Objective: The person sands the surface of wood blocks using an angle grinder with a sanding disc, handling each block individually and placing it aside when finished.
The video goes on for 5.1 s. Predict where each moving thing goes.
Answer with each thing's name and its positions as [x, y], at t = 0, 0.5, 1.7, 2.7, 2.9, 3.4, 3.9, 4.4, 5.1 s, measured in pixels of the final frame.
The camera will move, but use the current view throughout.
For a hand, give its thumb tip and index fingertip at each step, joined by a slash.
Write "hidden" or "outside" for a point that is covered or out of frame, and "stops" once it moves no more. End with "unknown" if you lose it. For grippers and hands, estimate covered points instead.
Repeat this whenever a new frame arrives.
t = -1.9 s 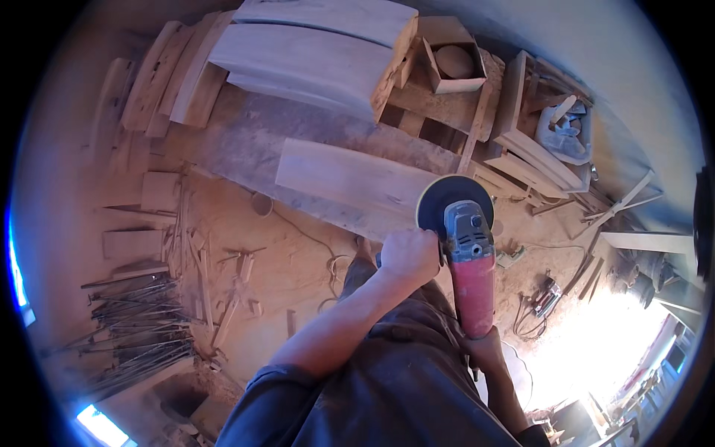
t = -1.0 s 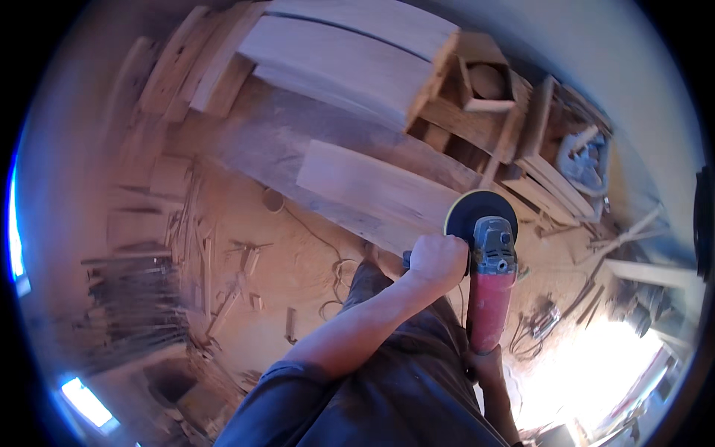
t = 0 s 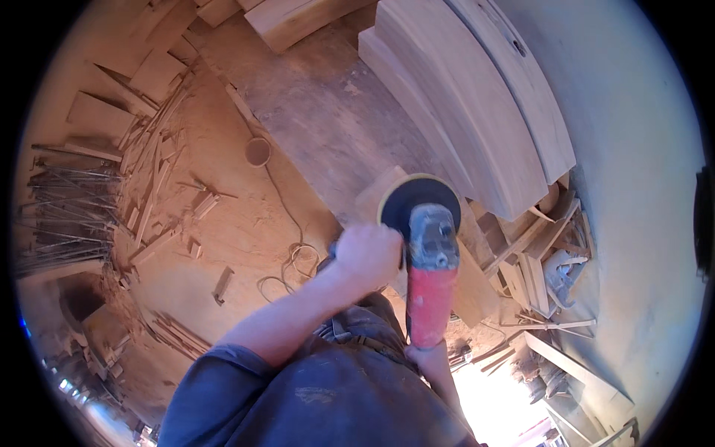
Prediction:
red angle grinder with sanding disc: [431, 266] [428, 259] [454, 309] [416, 248] [414, 238] [423, 245] [391, 262] [416, 326] [402, 322]
left hand: [388, 255]/[384, 251] [383, 244]/[378, 241] [425, 295]/[423, 288] [372, 240]/[368, 231] [367, 233]/[363, 226] [376, 230]/[374, 227] [349, 253]/[341, 244] [395, 310]/[390, 305] [391, 320]/[385, 311]
right hand: [408, 342]/[411, 339] [401, 341]/[404, 346] [416, 373]/[418, 371] [393, 337]/[397, 340] [390, 334]/[394, 336] [387, 338]/[391, 334] [369, 347]/[375, 347] [378, 381]/[383, 379] [396, 382]/[395, 372]

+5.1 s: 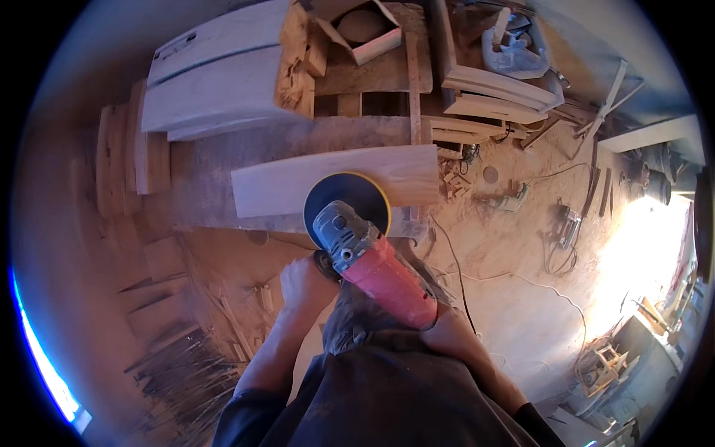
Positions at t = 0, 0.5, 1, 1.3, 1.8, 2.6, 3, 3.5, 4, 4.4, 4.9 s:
red angle grinder with sanding disc: [366, 260] [420, 245] [472, 237] [390, 251] [436, 234] [397, 207] [283, 199] [423, 200] [439, 202] [297, 193] [240, 292]
left hand: [340, 269]/[332, 265] [375, 257]/[368, 244] [416, 225]/[411, 221] [362, 253]/[352, 249] [390, 229]/[383, 221] [345, 214]/[340, 207] [249, 224]/[246, 220] [368, 208]/[371, 210] [380, 205]/[384, 205] [259, 218]/[262, 216] [237, 323]/[239, 322]
right hand: [425, 322]/[429, 310] [448, 325]/[453, 321] [461, 326]/[464, 320] [435, 326]/[440, 310] [448, 321]/[451, 311] [425, 303]/[430, 306] [345, 281]/[353, 264] [441, 306]/[446, 301] [449, 303]/[451, 297] [364, 280]/[368, 275] [287, 306]/[297, 281]

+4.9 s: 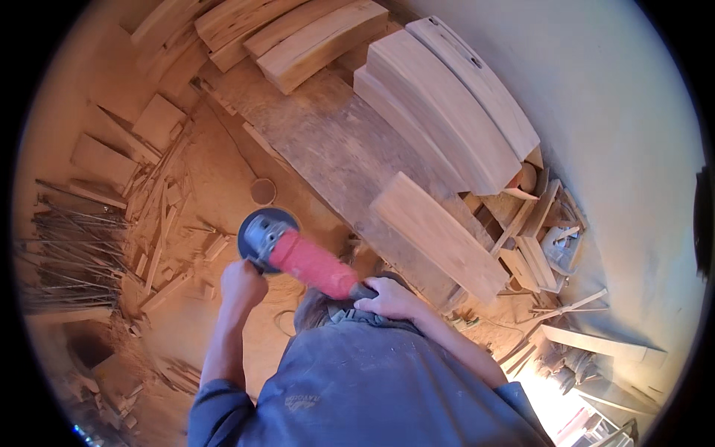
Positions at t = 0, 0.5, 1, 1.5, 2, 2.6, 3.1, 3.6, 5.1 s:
red angle grinder with sanding disc: [296, 255] [283, 324] [298, 333] [295, 335] [300, 332] [308, 342] [299, 315] [256, 266] [258, 286]
pale curved wood block with mortises: [440, 237] [449, 235] [460, 217] [474, 217] [460, 213] [451, 252] [473, 115] [476, 55] [487, 67]
curved wood block with long crack: [322, 47] [322, 47] [322, 47] [322, 47] [322, 47] [322, 47] [322, 47] [322, 47] [282, 77]
left hand: [256, 276]/[254, 275] [265, 360]/[263, 361] [287, 365]/[286, 371] [286, 369]/[285, 374] [285, 371]/[284, 373] [298, 380]/[295, 380] [285, 357]/[283, 356] [228, 304]/[229, 304] [235, 321]/[233, 323]
right hand: [358, 306]/[364, 288] [453, 267]/[467, 222] [480, 230]/[481, 210] [466, 279]/[486, 251] [468, 253]/[484, 211] [473, 288]/[477, 235] [524, 173]/[537, 98] [516, 98]/[518, 54] [299, 105]/[342, 88]

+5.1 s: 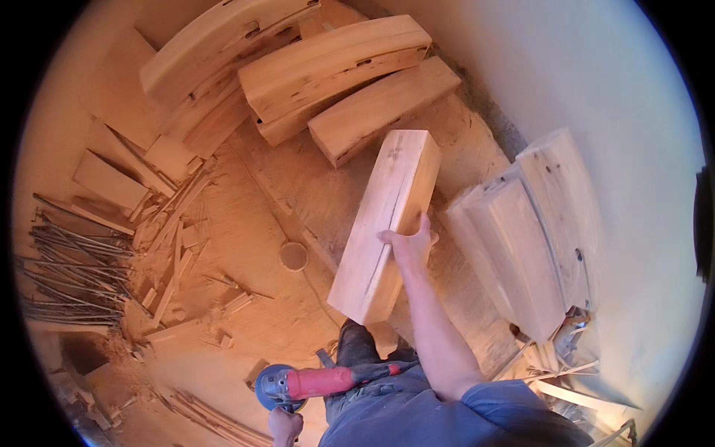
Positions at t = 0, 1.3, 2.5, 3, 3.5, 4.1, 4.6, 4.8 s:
red angle grinder with sanding disc: [313, 383] [357, 418] [472, 370] [470, 379] [492, 406] [494, 389] [502, 403] [500, 398]
curved wood block with long crack: [385, 223] [486, 369] [494, 379] stops
left hand: [293, 417]/[289, 416] [338, 446]/[334, 443] [444, 375]/[441, 368] [456, 381]/[452, 374] [475, 404]/[474, 400] [469, 389]/[467, 388] [487, 400]/[486, 397] [484, 397]/[483, 393]
right hand: [385, 235]/[428, 212] [468, 370]/[484, 350] [453, 419]/[454, 414] [449, 428]/[449, 424] [464, 444]/[464, 446] [467, 429]/[471, 427] [469, 439]/[472, 439] [467, 435]/[469, 435]

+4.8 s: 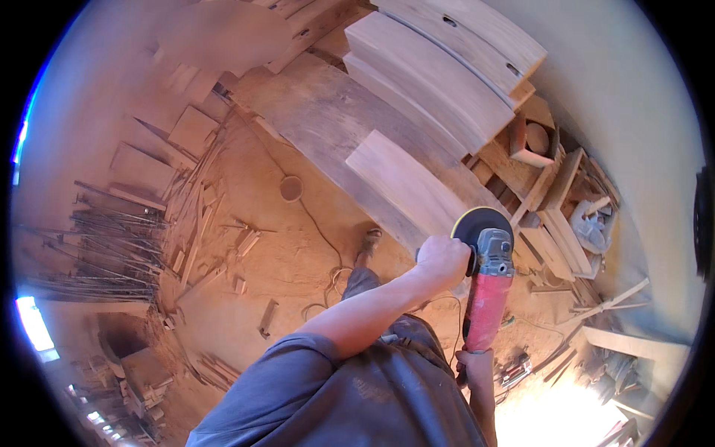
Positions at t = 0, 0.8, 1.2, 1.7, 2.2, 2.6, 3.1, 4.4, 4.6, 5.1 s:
red angle grinder with sanding disc: [490, 279] [416, 210] [412, 219] [487, 308] [410, 270] [460, 326] [464, 321] [405, 203] stops
left hand: [455, 265]/[454, 261] [368, 197]/[366, 195] [376, 202]/[368, 197] [464, 284]/[459, 276] [389, 263]/[382, 251] [437, 301]/[432, 297] [439, 304]/[437, 292] [360, 191]/[357, 191] [364, 193]/[361, 190] [365, 184]/[362, 181]
right hand: [459, 352]/[463, 352] [405, 296]/[410, 297] [399, 298]/[405, 300] [437, 370]/[438, 375] [416, 347]/[419, 343] [425, 382]/[427, 382] [431, 379]/[431, 380] [400, 292]/[407, 294] [397, 286]/[404, 295] [390, 287]/[394, 290]

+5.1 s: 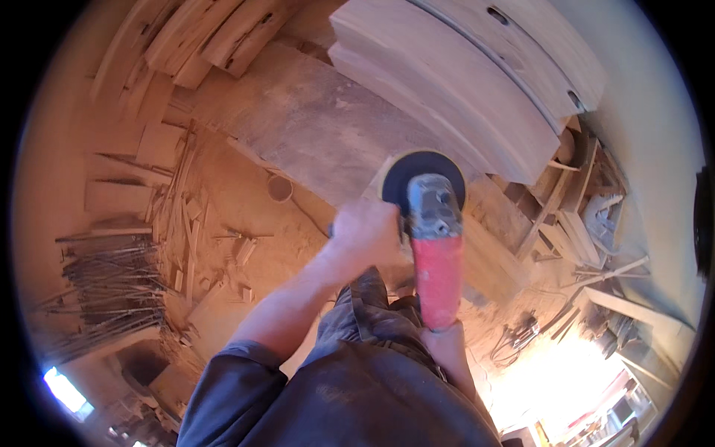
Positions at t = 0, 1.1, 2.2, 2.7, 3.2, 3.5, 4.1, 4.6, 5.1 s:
red angle grinder with sanding disc: [436, 239] [503, 324] [450, 331] [499, 346] [493, 309] [475, 283] [434, 257] [407, 236] [507, 318]
left hand: [386, 231]/[381, 225] [489, 305]/[485, 298] [435, 332]/[429, 322] [482, 342]/[482, 331] [464, 307]/[460, 299] [435, 285]/[430, 278] [384, 260]/[379, 256] [365, 236]/[356, 231] [488, 302]/[484, 298]
right hand: [423, 328]/[426, 327] [460, 379]/[459, 379] [448, 384]/[449, 376] [462, 394]/[463, 394] [473, 371]/[473, 367] [464, 353]/[468, 356] [437, 340]/[443, 341] [420, 323]/[425, 314] [463, 375]/[464, 376]

